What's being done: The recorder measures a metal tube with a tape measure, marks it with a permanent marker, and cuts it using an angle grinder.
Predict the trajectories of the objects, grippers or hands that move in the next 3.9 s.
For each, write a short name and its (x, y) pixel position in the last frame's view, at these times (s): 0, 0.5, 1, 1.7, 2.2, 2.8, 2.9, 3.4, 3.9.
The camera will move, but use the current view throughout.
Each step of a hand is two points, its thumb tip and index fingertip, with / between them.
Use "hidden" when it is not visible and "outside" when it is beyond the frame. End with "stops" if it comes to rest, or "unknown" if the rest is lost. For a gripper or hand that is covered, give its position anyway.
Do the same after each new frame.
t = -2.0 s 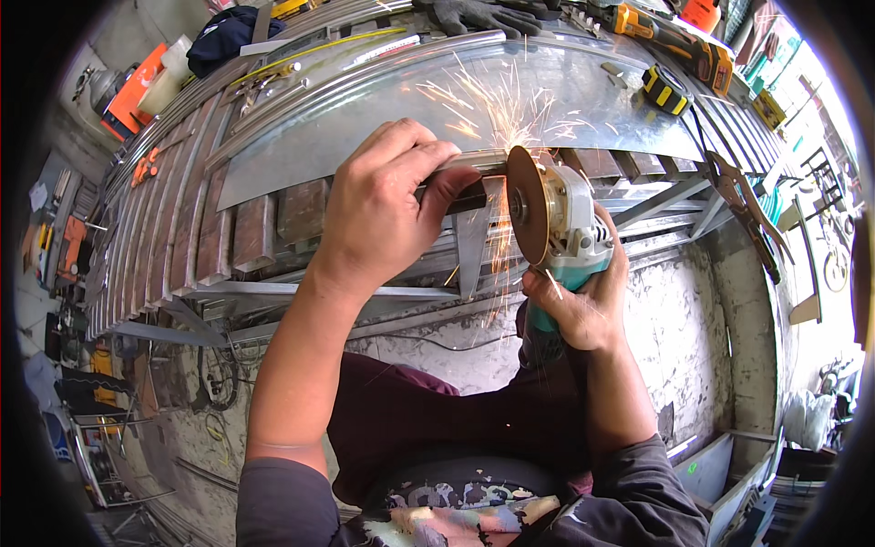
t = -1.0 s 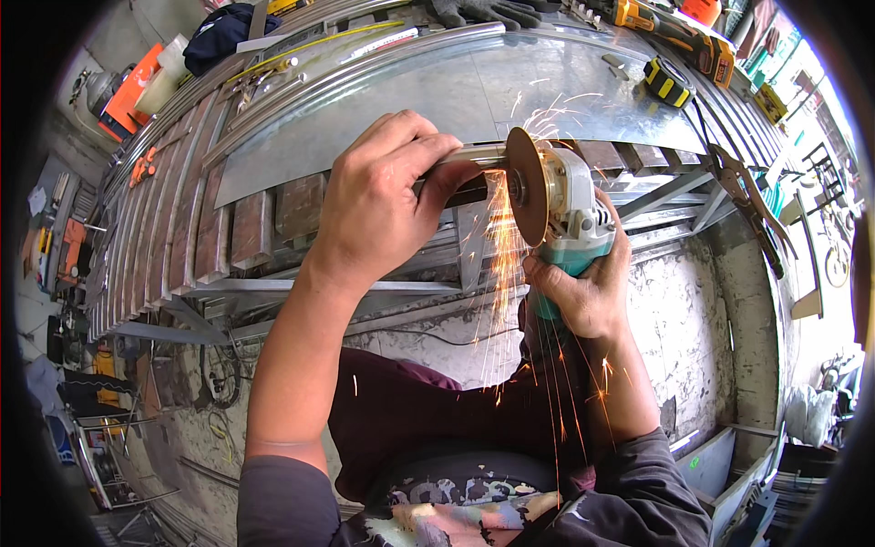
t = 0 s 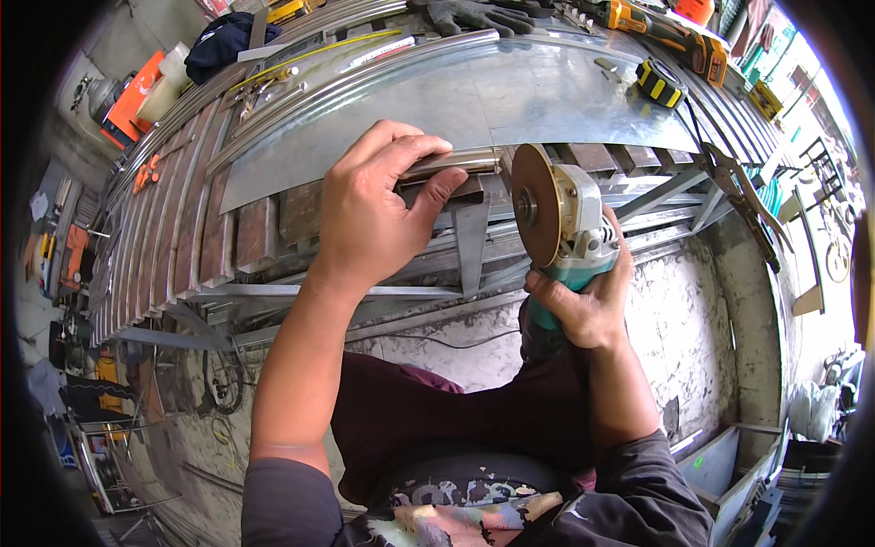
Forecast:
teal angle grinder: (571, 253) (564, 251) (562, 250) (563, 247) (555, 244) (565, 262) (551, 267) (542, 257) (542, 262)
right hand: (536, 278)/(567, 194) (526, 275)/(558, 197) (524, 272)/(557, 197) (526, 269)/(552, 205) (519, 262)/(548, 203) (529, 283)/(558, 229) (520, 286)/(551, 235) (510, 278)/(542, 230) (511, 279)/(541, 234)

